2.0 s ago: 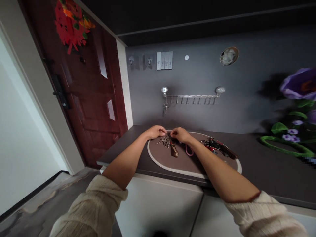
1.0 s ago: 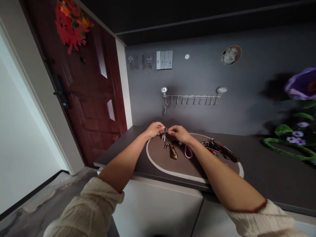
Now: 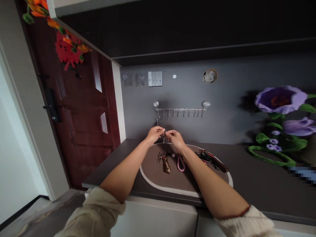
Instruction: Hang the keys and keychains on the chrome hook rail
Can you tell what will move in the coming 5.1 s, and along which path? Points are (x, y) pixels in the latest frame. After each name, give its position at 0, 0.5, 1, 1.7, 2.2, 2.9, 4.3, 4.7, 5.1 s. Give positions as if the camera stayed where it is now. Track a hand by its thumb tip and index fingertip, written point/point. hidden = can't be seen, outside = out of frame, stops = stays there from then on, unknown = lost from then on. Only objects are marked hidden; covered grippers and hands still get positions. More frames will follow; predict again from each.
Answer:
small silver key bunch: (164, 137) (163, 134) (164, 122) stops
keys with bronze fob: (165, 163) (165, 163) (165, 163) (165, 163) (165, 163) (165, 163) (164, 156) (164, 151) (164, 149)
left hand: (166, 130)/(165, 131) (162, 130)/(162, 130) (159, 130)/(160, 131) (158, 130)/(159, 131) (158, 131)/(159, 132) (160, 147)/(160, 147) (161, 141)/(161, 144) (162, 135)/(161, 137) (162, 134)/(162, 135)
right hand: (166, 132)/(166, 134) (165, 130)/(166, 131) (168, 117)/(168, 118) (165, 117)/(165, 117) (165, 119)/(165, 120) (166, 141)/(166, 142) (167, 148)/(165, 148) (165, 139)/(164, 140) (165, 138)/(164, 140)

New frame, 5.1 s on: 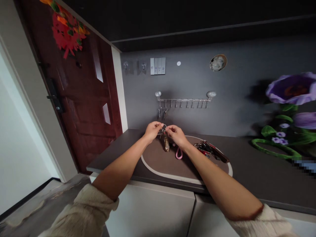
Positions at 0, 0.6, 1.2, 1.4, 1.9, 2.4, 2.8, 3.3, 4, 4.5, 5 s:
keys with bronze fob: (165, 139) (170, 133) (175, 117) (173, 116) stops
black-headed key: (169, 145) (169, 145) (169, 145) (169, 145) (169, 145) (169, 145) (169, 145) (169, 145) (169, 145) (170, 141) (171, 133)
left hand: (164, 124)/(163, 126) (169, 118)/(168, 120) (167, 126)/(167, 128) (167, 126)/(167, 128) (166, 124)/(166, 126) (165, 124)/(165, 126) (168, 128)/(168, 128) (171, 135)/(170, 136) (173, 141)/(171, 144) (170, 136)/(170, 138) (171, 129)/(171, 130)
right hand: (166, 128)/(166, 130) (171, 123)/(171, 125) (177, 109)/(177, 109) (175, 109)/(175, 108) (173, 109)/(173, 109) (173, 112)/(173, 112) (173, 116)/(173, 115) (174, 130)/(174, 130) (175, 142)/(175, 141) (175, 141)/(175, 142) (175, 131)/(173, 132)

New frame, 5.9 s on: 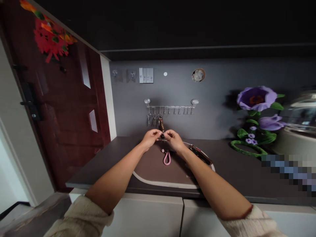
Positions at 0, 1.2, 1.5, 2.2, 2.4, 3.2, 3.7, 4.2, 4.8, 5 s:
black-headed key: (162, 136) (164, 118) stops
pink loop keychain: (167, 157) (167, 157) (167, 157) (167, 157) (167, 157) (166, 157) (166, 153) (165, 150) (163, 146) (164, 144)
left hand: (162, 133)/(163, 133) (160, 134)/(160, 134) (159, 134)/(160, 134) (162, 137)/(162, 136) (163, 141)/(164, 140) (167, 146)/(165, 148) (166, 140)/(165, 142) (166, 135)/(165, 136) (166, 132)/(165, 133) (166, 131)/(166, 132)
right hand: (164, 133)/(165, 135) (167, 113)/(166, 114) (167, 115)/(166, 116) (168, 125)/(167, 125) (168, 137)/(167, 138) (169, 147)/(170, 148) (168, 145)/(168, 145) (169, 143)/(167, 140) (168, 136)/(167, 137) (169, 135)/(168, 135)

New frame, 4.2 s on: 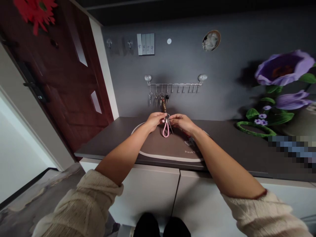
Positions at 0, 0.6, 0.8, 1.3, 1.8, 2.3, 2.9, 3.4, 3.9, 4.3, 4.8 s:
pink loop keychain: (166, 128) (164, 124) (165, 122) (167, 118) (171, 107) (172, 101) (171, 102) stops
left hand: (168, 114)/(167, 115) (168, 110)/(167, 112) (168, 110)/(168, 110) (165, 108)/(166, 107) (167, 112)/(168, 115) (164, 112)/(165, 114) (163, 112)/(164, 114) (163, 112)/(164, 113) (165, 114)/(166, 114) (169, 126)/(171, 124) (169, 128)/(170, 128)
right hand: (171, 122)/(169, 119) (169, 115)/(169, 115) (171, 113)/(170, 114) (173, 109)/(173, 111) (176, 98)/(177, 100) (176, 93)/(176, 93) (175, 93)/(175, 95) (175, 97)/(174, 98) (177, 101)/(175, 102) (175, 126)/(174, 126) (174, 128)/(172, 128)

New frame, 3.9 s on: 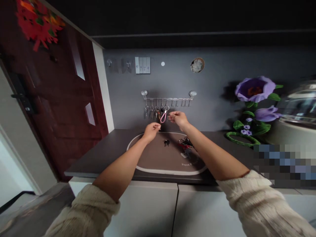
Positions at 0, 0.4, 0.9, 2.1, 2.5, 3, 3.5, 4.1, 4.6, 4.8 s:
small black key pair: (166, 142) (166, 142) (166, 142) (165, 135) (165, 134) (170, 129) (175, 112) stops
left hand: (160, 127)/(161, 127) (164, 138)/(166, 136) (165, 140)/(165, 140) (165, 130)/(166, 130) (166, 129)/(166, 128) (163, 127)/(163, 129) stops
right hand: (171, 114)/(170, 115) (170, 138)/(169, 138) (169, 140)/(168, 140) (166, 132)/(167, 133) (167, 131)/(168, 132) (172, 126)/(173, 127) (176, 110)/(177, 111) (175, 107)/(174, 107) (174, 109)/(173, 110) (174, 110)/(174, 111)

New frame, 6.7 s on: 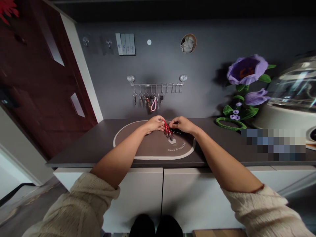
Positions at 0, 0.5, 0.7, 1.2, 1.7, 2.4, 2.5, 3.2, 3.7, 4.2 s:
key with red strap: (167, 128) (165, 123) (165, 122) (165, 118) (166, 116) (170, 112) (170, 106) (169, 95) (169, 96) (167, 98)
left hand: (166, 123)/(165, 122) (162, 117)/(162, 116) (162, 116)/(161, 114) (162, 113)/(161, 112) (164, 112)/(163, 111) (165, 112)/(163, 108) (164, 112)/(163, 108) (163, 113)/(162, 111) stops
right hand: (170, 126)/(170, 127) (168, 123)/(168, 124) (168, 122)/(167, 122) (168, 119)/(169, 118) (168, 116)/(168, 116) (170, 104)/(169, 105) (170, 99)/(169, 101) (172, 88)/(170, 91) (171, 91)/(169, 94) (172, 94)/(171, 96)

